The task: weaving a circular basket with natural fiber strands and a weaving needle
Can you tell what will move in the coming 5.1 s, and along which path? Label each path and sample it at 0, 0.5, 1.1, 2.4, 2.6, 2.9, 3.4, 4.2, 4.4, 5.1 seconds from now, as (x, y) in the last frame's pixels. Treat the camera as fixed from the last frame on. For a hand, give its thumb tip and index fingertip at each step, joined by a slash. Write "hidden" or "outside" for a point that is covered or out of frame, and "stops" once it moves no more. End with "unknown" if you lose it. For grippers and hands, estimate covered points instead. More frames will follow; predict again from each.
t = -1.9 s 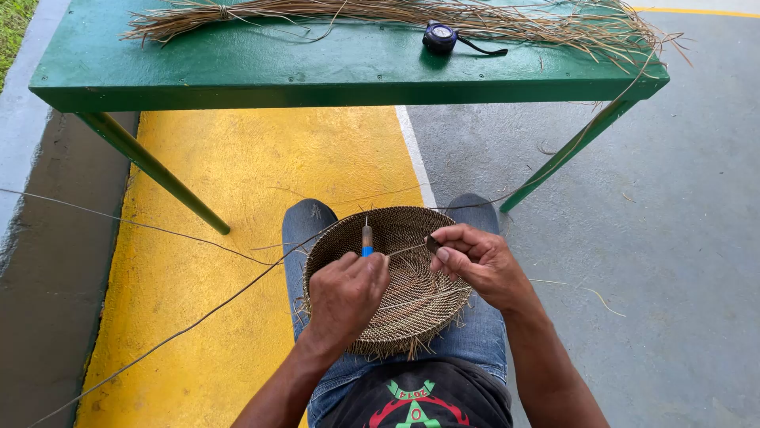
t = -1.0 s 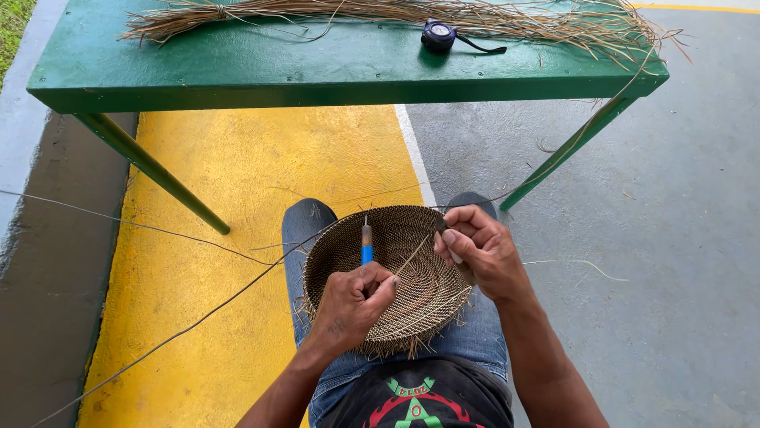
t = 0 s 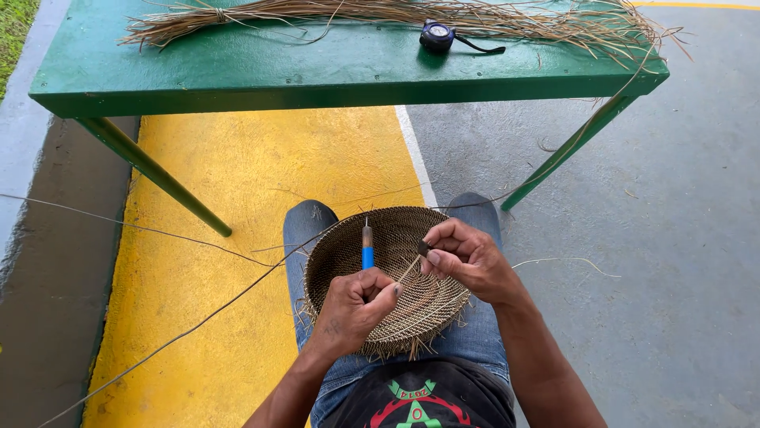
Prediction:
wooden-handled knife with white band: (425, 248) (436, 239) (426, 253) (402, 314) stops
pale fiber weaving strand: (408, 270) (410, 264) (354, 241) (498, 174) (536, 142) (464, 154) (437, 142) (377, 242) (372, 170) (424, 128)
left hand: (396, 289)/(395, 299) (390, 290)/(390, 300) (339, 270)/(345, 280) (350, 213)/(339, 204) (355, 219)/(352, 216) (353, 217)/(356, 207) (362, 225)/(361, 216) (362, 220)/(357, 217) (359, 220)/(359, 215) (361, 226)/(364, 213)
right hand: (434, 254)/(429, 243) (446, 244)/(439, 235) (438, 259)/(430, 252) (513, 161)/(505, 159) (496, 183)/(492, 178) (429, 202)/(431, 198) (404, 200)/(407, 198) (382, 294)/(384, 291) (418, 192)/(415, 193) (391, 182)/(390, 182)

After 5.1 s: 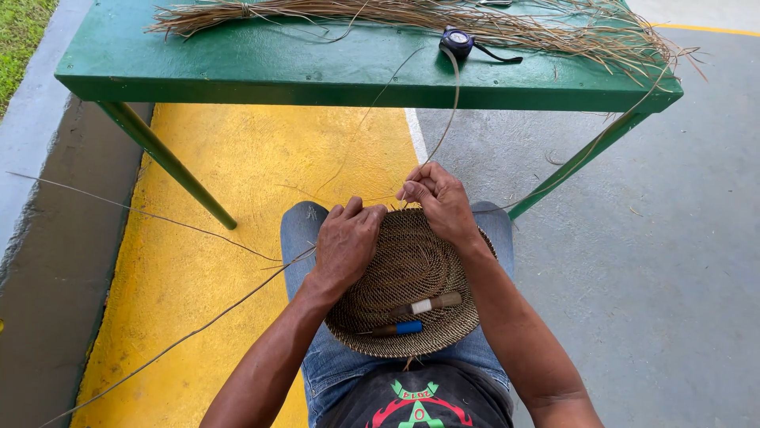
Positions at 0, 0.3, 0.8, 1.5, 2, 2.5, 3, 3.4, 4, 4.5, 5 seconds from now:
pale fiber weaving strand: (445, 131) (430, 140) (413, 182) (388, 221) (377, 285) (433, 255) (443, 248) (441, 248) (424, 232) (427, 237) (423, 231)
left hand: (377, 224)/(380, 211) (373, 220)/(382, 204) (374, 228)/(385, 211) (375, 219)/(385, 205) (377, 219)/(386, 205) (382, 229)/(396, 209) (390, 230)/(398, 214) (389, 229)/(395, 213) (387, 226)/(392, 215) (387, 232)/(392, 217) (388, 231)/(389, 221)
right hand: (409, 182)/(408, 182) (407, 189)/(406, 192) (395, 213)/(397, 211) (395, 220)/(396, 209) (353, 424)/(344, 421) (409, 196)/(407, 187) (417, 195)/(416, 189) (414, 197)/(412, 193) (405, 204)/(409, 208) (404, 208)/(404, 212) (403, 212)/(406, 215)

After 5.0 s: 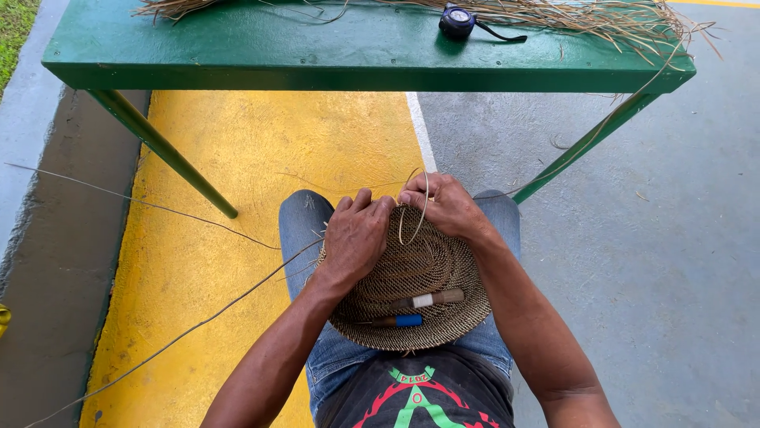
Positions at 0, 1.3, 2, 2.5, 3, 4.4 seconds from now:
pale fiber weaving strand: (423, 216) (396, 226) (387, 256) (385, 268) (380, 268) (398, 132)
left hand: (387, 216)/(388, 206) (390, 210)/(384, 207) (386, 208)/(382, 204) (384, 211)/(382, 203) (387, 209)/(388, 200) (378, 210)/(391, 189)
right hand: (402, 197)/(406, 200) (384, 286)/(373, 259) (368, 348)/(368, 342) (368, 394)/(371, 384) (382, 373)/(367, 346) (392, 180)/(393, 181)

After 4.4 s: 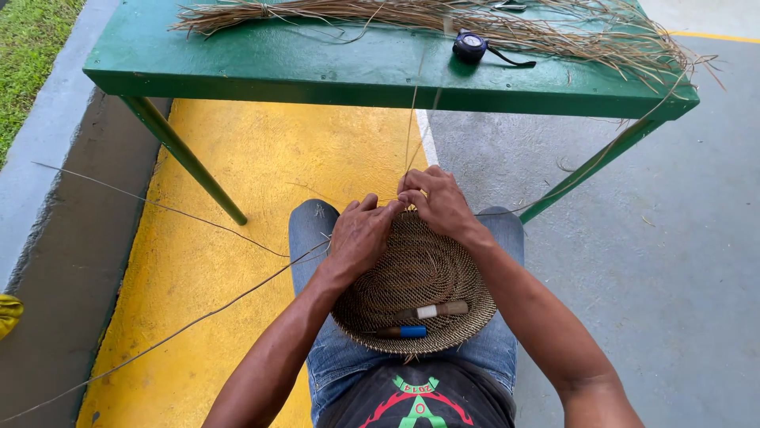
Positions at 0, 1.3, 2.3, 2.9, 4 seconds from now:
pale fiber weaving strand: (410, 149) (409, 173) (406, 227) (434, 227) (402, 194)
right hand: (402, 194)/(403, 195) (400, 217)/(403, 210) (402, 179)/(400, 171) (408, 195)/(404, 197) (401, 232)/(402, 224)

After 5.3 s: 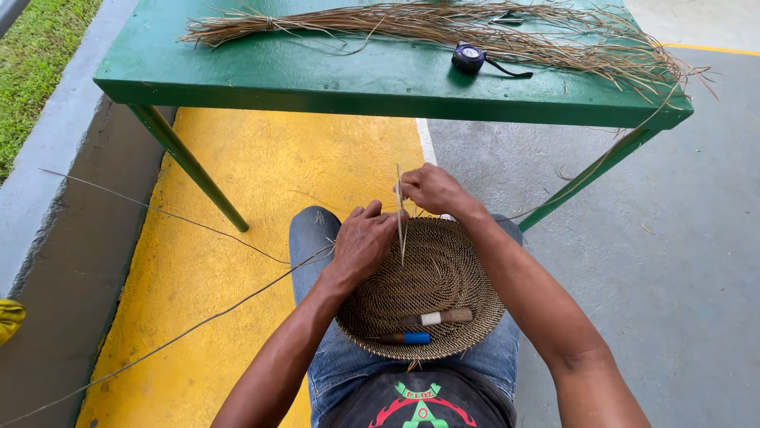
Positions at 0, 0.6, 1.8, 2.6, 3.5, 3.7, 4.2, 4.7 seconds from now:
pale fiber weaving strand: (401, 226) (406, 240) (397, 273) (411, 284) (397, 180) (394, 178) (419, 195) (384, 261)
left hand: (395, 231)/(402, 219) (390, 224)/(394, 213) (398, 221)/(400, 208) (390, 222)/(394, 213) (387, 223)/(398, 207) (387, 222)/(393, 202) (388, 228)/(386, 220) (381, 219)/(377, 219)
right hand: (398, 184)/(410, 195) (426, 204)/(429, 205) (369, 376)/(359, 369) (432, 259)/(421, 245) (399, 227)/(405, 219) (394, 224)/(401, 218) (395, 236)/(401, 222) (386, 351)/(375, 344)

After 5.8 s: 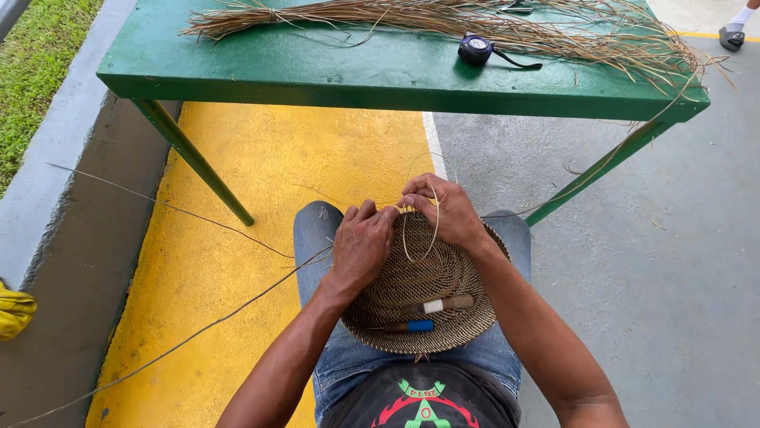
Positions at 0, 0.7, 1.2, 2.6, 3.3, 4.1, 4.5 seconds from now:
pale fiber weaving strand: (433, 233) (411, 232) (417, 231) (394, 245) (400, 260) (410, 262) (407, 263)
left hand: (393, 224)/(394, 213) (393, 222)/(390, 213) (392, 218)/(388, 218) (396, 214)/(387, 214) (400, 214)/(389, 214) (377, 238)/(370, 227) (362, 237)/(365, 233)
right hand: (406, 199)/(405, 194) (402, 206)/(402, 206) (415, 193)/(414, 180) (388, 300)/(379, 288) (378, 340)/(368, 330) (418, 225)/(413, 216) (417, 223)/(411, 217)

